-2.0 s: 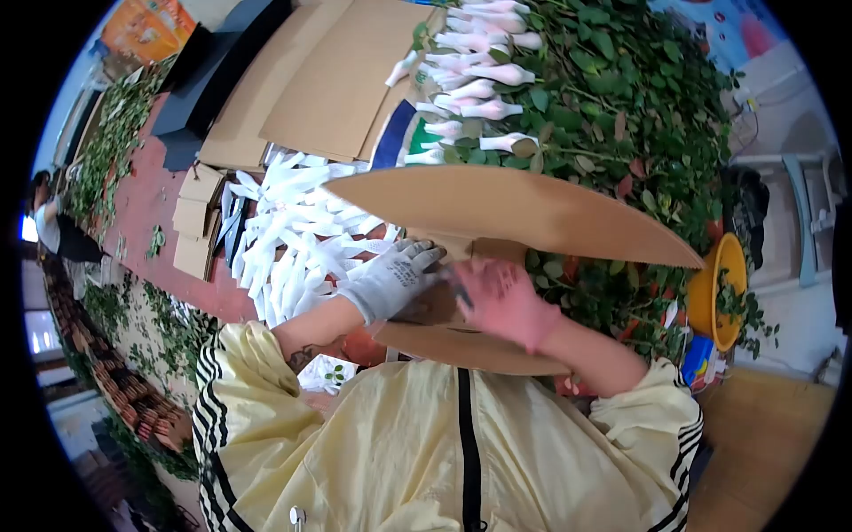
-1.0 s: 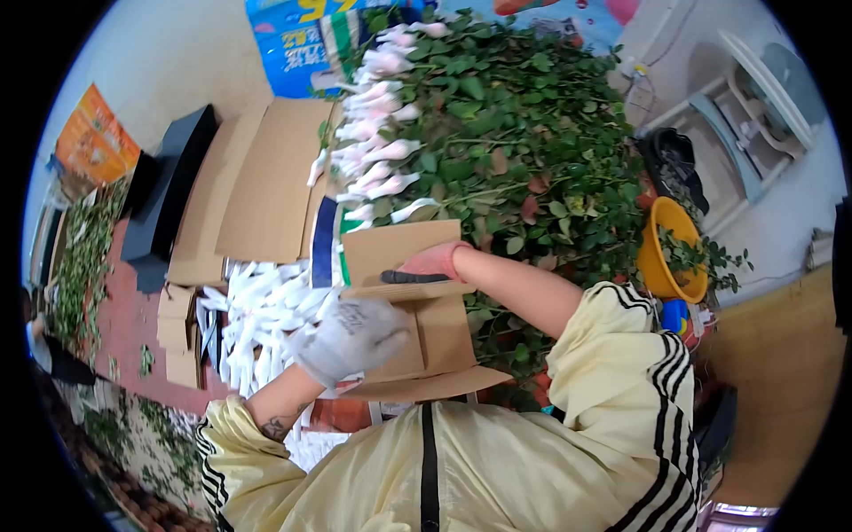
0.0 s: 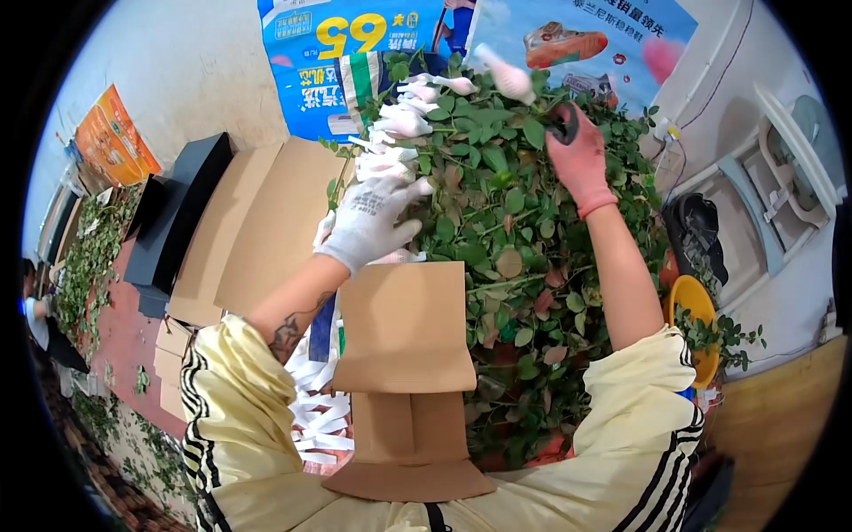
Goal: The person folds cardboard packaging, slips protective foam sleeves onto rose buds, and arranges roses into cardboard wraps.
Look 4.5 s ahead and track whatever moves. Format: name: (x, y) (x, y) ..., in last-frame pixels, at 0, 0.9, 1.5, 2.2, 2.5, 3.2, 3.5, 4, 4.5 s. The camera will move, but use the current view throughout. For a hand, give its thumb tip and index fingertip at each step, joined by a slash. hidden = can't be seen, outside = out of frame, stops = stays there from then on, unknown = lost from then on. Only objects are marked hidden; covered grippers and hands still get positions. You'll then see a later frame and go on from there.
bunch of pink roses: (552, 117) (462, 226) (566, 118) (518, 173) (511, 168) (531, 180) (524, 190) (538, 188) (774, 224)
left hand: (412, 221)/(414, 193) (422, 373)/(419, 350) (419, 351)/(427, 328) (419, 222)/(411, 195) (444, 210)/(451, 190) (416, 207)/(433, 186) (445, 215)/(456, 199) (470, 152)/(506, 159) (453, 238)/(458, 187)
right hand: (541, 134)/(552, 113) (461, 243)/(446, 216) (562, 140)/(577, 100) (506, 180)/(511, 137) (498, 187)/(500, 140) (523, 194)/(525, 146) (515, 200)/(520, 152) (539, 208)/(538, 169) (804, 229)/(796, 212)

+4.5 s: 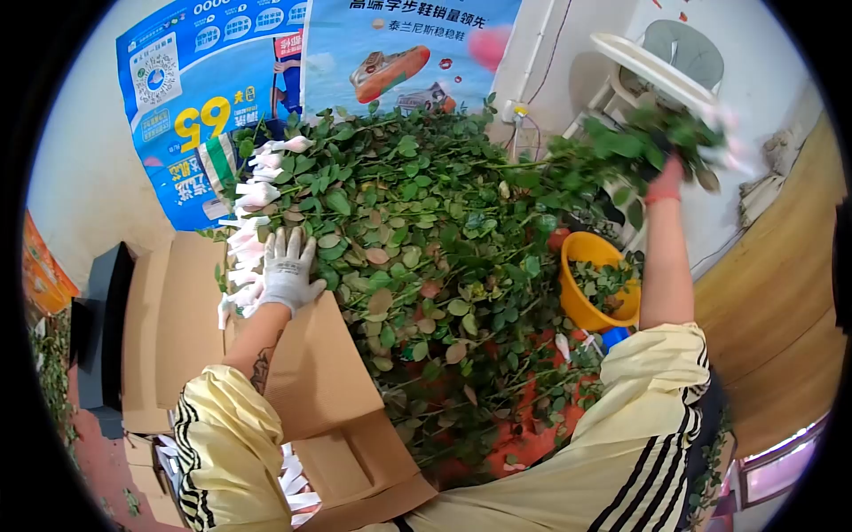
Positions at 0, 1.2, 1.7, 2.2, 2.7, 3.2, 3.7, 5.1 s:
bunch of pink roses: (632, 149) (248, 431) (330, 410) (331, 410) (243, 394) (242, 367) (242, 408) (621, 109)
left hand: (321, 284)/(311, 238) outside/(167, 519) outside/(258, 525) outside/(242, 523) (295, 480)/(275, 454) (354, 491)/(220, 455) (342, 528)/(233, 512) unknown
right hand: (668, 139)/(654, 127) (313, 418)/(282, 376) (375, 422)/(353, 389) (371, 418)/(350, 388) (264, 382)/(242, 362) (274, 378)/(256, 331) (274, 360)/(228, 298) (693, 123)/(685, 102)

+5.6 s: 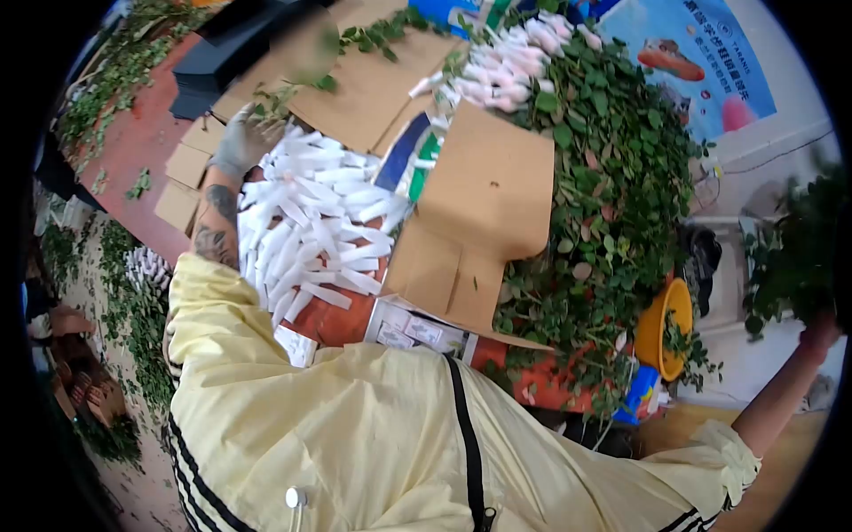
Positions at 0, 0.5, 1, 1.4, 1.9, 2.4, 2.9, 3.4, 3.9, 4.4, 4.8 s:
bunch of pink roses: (805, 253) (478, 281) (467, 273) (482, 273) (486, 279) (496, 286) (470, 279) (487, 290) (483, 292) (477, 277) (507, 289)
long-stemmed rose: (309, 77) (333, 70) stops
left hand: (251, 103)/(270, 107) (390, 260)/(403, 241) (404, 263)/(418, 233) (413, 260)/(429, 234) (420, 262)/(436, 242) (428, 272)/(439, 247) (416, 294)/(427, 281) (419, 295)/(430, 283) (412, 290)/(432, 265) (403, 259)/(427, 228) (412, 280)/(432, 262)
right hand: (761, 257)/(785, 222) (482, 296)/(488, 263) (466, 304)/(461, 275) (508, 282)/(512, 252) (487, 307)/(477, 282) (540, 303)/(542, 267) (478, 324)/(467, 294) (661, 295)/(687, 271) (580, 304)/(563, 265) (486, 310)/(473, 280) (544, 319)/(539, 278)

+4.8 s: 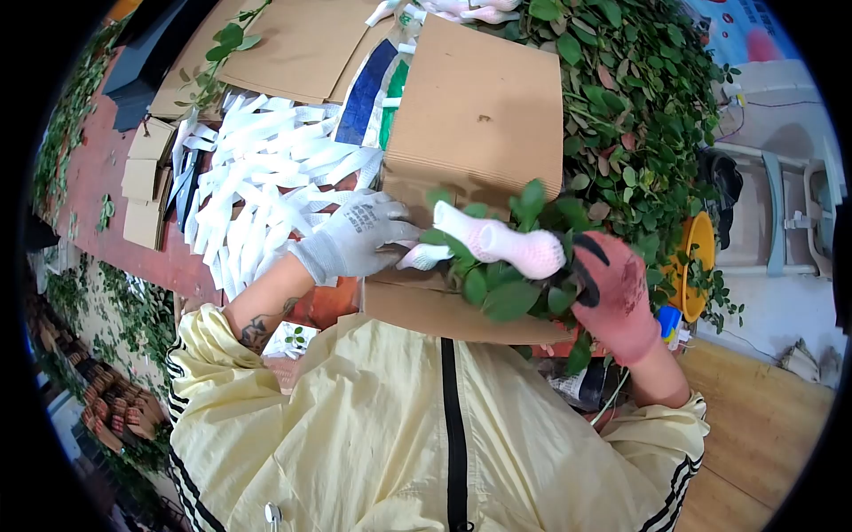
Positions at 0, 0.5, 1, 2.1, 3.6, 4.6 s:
bunch of pink roses: (513, 259) (498, 245) (497, 243) (496, 255) (494, 233) (490, 237)
left hand: (395, 255)/(417, 229) (382, 267)/(402, 246) (406, 221)/(430, 206) (415, 249)/(425, 229) (420, 242)/(437, 225) (384, 273)/(388, 258)
right hand: (561, 297)/(554, 246) (517, 257)/(507, 218) (507, 256)/(487, 237) (491, 226)/(480, 206) (452, 258)/(439, 241) (442, 284)/(432, 256)

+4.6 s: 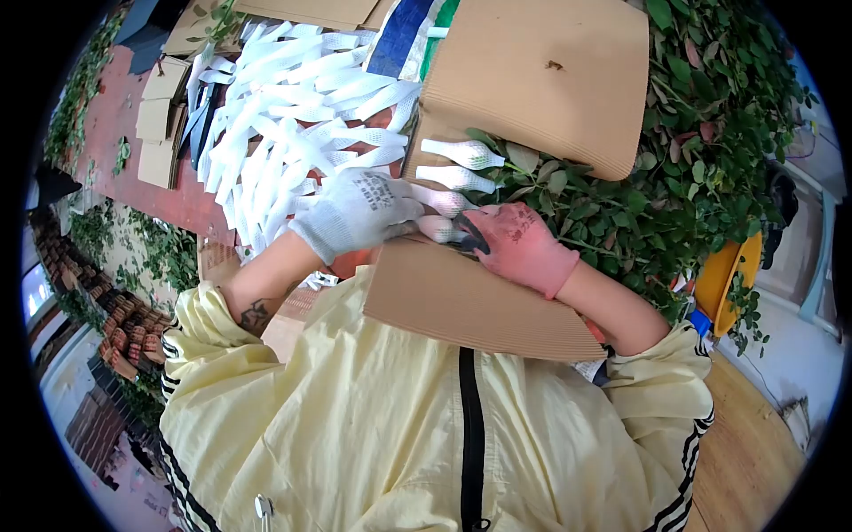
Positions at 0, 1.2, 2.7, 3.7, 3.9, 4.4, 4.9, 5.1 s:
bunch of pink roses: (539, 206) (540, 208) (538, 204) (525, 215) (526, 209) (527, 209) (522, 213) (513, 218)
white foam net sleeve: (453, 177) (453, 177) (453, 177) (377, 134) hidden hidden hidden hidden
left hand: (409, 231)/(416, 213) (426, 249)/(440, 236) (435, 233)/(456, 211) (353, 145)/(362, 134) (431, 199)/(462, 181) (442, 218)/(461, 198) (426, 158)/(432, 142) (416, 148)/(423, 137)
right hand: (475, 250)/(468, 216) (491, 245)/(489, 223) (494, 224)/(491, 200) (498, 211)/(486, 184) (499, 210)/(491, 192) (502, 188)/(498, 164) stops

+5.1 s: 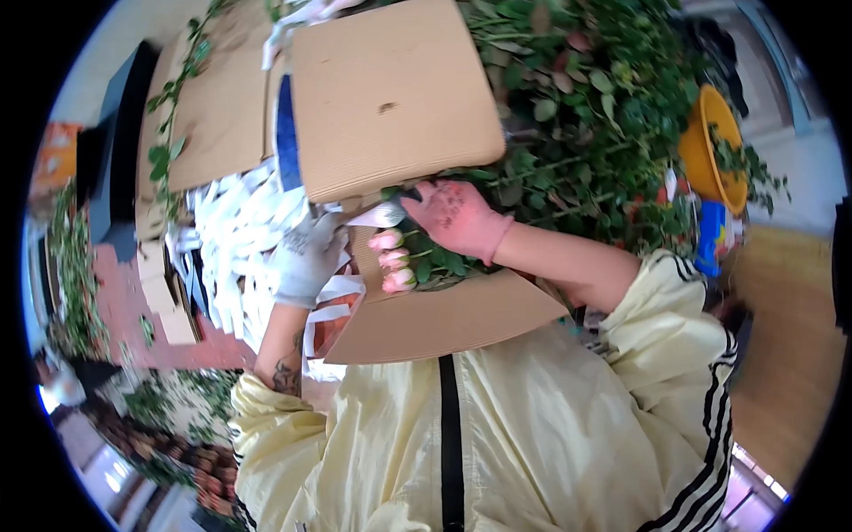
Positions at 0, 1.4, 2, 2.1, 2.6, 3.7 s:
bunch of pink roses: (453, 237) (462, 224) (466, 224) (461, 223) (461, 225) (471, 227)
left hand: (341, 231)/(342, 219) (392, 250)/(392, 210) (392, 249)/(392, 211) (392, 249)/(392, 210) (389, 246)/(388, 213) (392, 251)/(391, 224)
right hand: (425, 216)/(413, 201) (531, 170)/(536, 165) (551, 175)/(544, 174) (514, 192)/(511, 187) (548, 218)/(543, 205) outside

